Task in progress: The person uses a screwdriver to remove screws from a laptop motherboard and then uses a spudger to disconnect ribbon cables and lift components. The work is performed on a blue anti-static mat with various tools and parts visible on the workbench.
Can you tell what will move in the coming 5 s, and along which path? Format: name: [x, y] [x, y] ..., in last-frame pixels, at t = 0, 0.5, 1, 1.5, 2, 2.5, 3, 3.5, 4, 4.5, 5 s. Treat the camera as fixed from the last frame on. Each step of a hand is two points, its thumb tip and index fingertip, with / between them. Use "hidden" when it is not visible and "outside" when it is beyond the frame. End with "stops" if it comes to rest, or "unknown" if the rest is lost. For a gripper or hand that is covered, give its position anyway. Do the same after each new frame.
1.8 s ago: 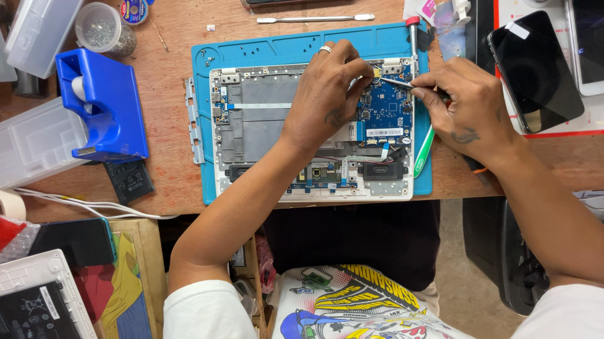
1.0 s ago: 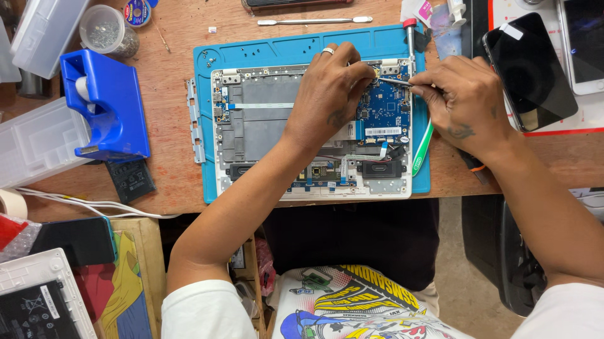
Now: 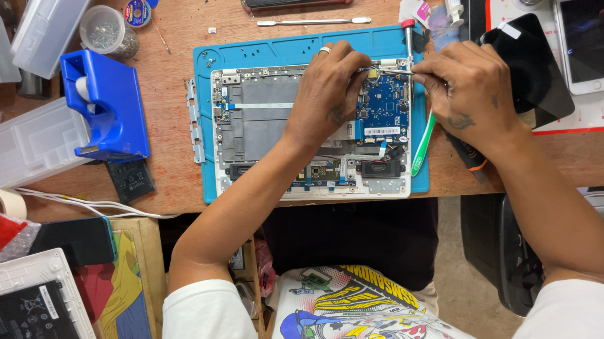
metal tweezers: [408, 73] [407, 59] [406, 59] [405, 59] [404, 59] [403, 57] [432, 24] [426, 32] [421, 35] stops
precision screwdriver with red cap: [410, 47] [410, 47] [410, 47] [410, 47] [410, 47] [410, 47] [410, 47] [410, 47] [410, 47] [403, 60] [439, 62]
left hand: [366, 73]/[366, 68] [367, 74]/[364, 74] [368, 74]/[365, 75] [369, 74]/[364, 76] [369, 74]/[363, 76] [368, 75]/[364, 77] [383, 88]/[368, 77] [379, 79]/[368, 79] [348, 58]/[352, 53] [321, 44]/[327, 35] [291, 28]/[295, 24]
right hand: [419, 75]/[422, 74] [425, 55]/[423, 56] [420, 58]/[418, 57] [418, 57]/[414, 57] [413, 54]/[413, 55] [416, 52]/[413, 52] [455, 37]/[454, 34] [444, 58]/[445, 54] [452, 87]/[449, 78] [405, 53]/[419, 50] [451, 31]/[446, 46]

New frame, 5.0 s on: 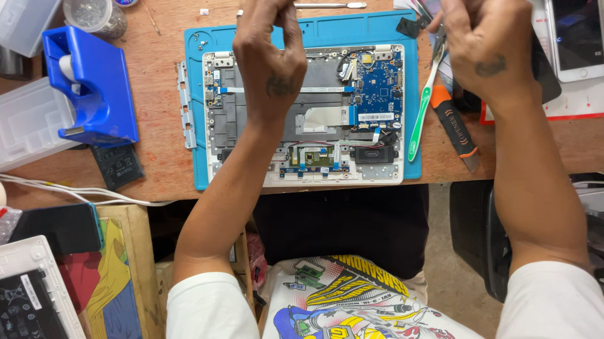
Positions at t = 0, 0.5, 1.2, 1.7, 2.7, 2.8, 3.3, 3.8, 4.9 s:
precision screwdriver with red cap: [440, 42] [427, 61] [419, 63] [421, 60] [418, 64] [418, 66] [420, 68] [420, 65] [435, 55]
left hand: [288, 8]/[292, 3] [301, 15]/[308, 4] [306, 18]/[313, 10] [308, 20]/[315, 12] [309, 23]/[316, 15] [309, 23]/[316, 15] [309, 23]/[317, 16] [310, 25]/[317, 18] [382, 100]/[373, 81]
right hand: [450, 14]/[444, 29] [414, 63]/[445, 31] [399, 75]/[428, 41] [412, 70]/[420, 42] [405, 79]/[420, 44] [405, 87]/[420, 51] [406, 77]/[422, 41] [415, 70]/[426, 38] [434, 61]/[465, 20]

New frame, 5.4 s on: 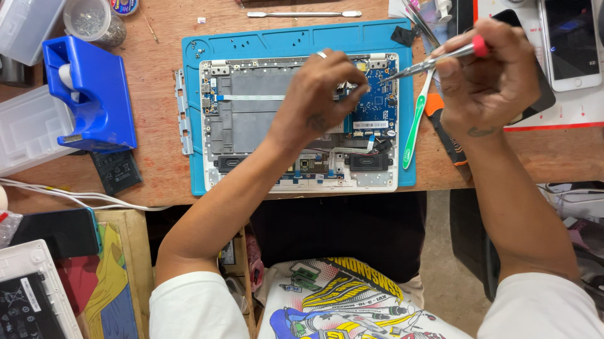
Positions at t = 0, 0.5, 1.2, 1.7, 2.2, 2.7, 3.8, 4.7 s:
metal tweezers: [421, 24] [421, 24] [421, 24] [421, 24] [421, 24] [426, 50] [449, 172] [417, 169]
precision screwdriver with red cap: [437, 61] [446, 50] [441, 51] [461, 112] [443, 138] [436, 135] stops
left hand: [364, 83]/[358, 81] [293, 30]/[295, 27] [298, 18]/[299, 16] [344, 55]/[344, 49] [337, 54]/[338, 52] [331, 48]/[332, 47] [336, 51]/[336, 50] [337, 53]/[337, 53]
right hand: [441, 64]/[478, 26] [447, 50]/[491, 12] [444, 49]/[473, 12] [463, 109]/[499, 75] [438, 121]/[440, 92] [431, 58]/[442, 47] [454, 169]/[468, 172] [416, 177]/[422, 165]

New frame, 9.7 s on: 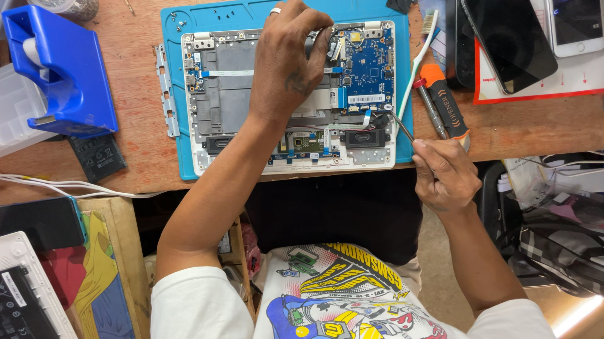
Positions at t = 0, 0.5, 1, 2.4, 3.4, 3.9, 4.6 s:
metal tweezers: [415, 144] [415, 144] [415, 144] [423, 137] [421, 139] [450, 101] hidden
precision screwdriver with red cap: [431, 112] [431, 112] [431, 112] [431, 112] [431, 112] [431, 112] [439, 96]
right hand: [409, 152]/[416, 142] [413, 153]/[417, 143] [409, 154]/[416, 142] [422, 144]/[426, 134] [418, 144]/[421, 135] [436, 112]/[438, 99] [438, 98]/[454, 94]

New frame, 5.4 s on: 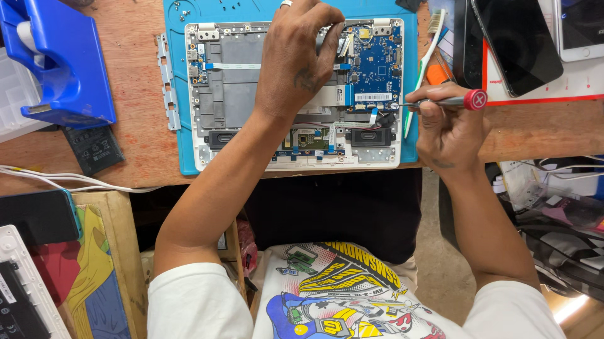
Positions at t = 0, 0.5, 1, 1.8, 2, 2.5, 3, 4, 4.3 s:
precision screwdriver with red cap: [445, 102] [442, 103] [437, 98] [425, 97] [432, 96] [428, 94] [430, 83] [431, 91] [431, 96]
right hand: [423, 105]/[434, 91] [419, 105]/[430, 94] [404, 102]/[423, 95] [401, 99]/[407, 90] [403, 98]/[412, 82] [403, 99]/[412, 79] [411, 96]/[455, 53] [416, 105]/[456, 64] [417, 106]/[448, 69]

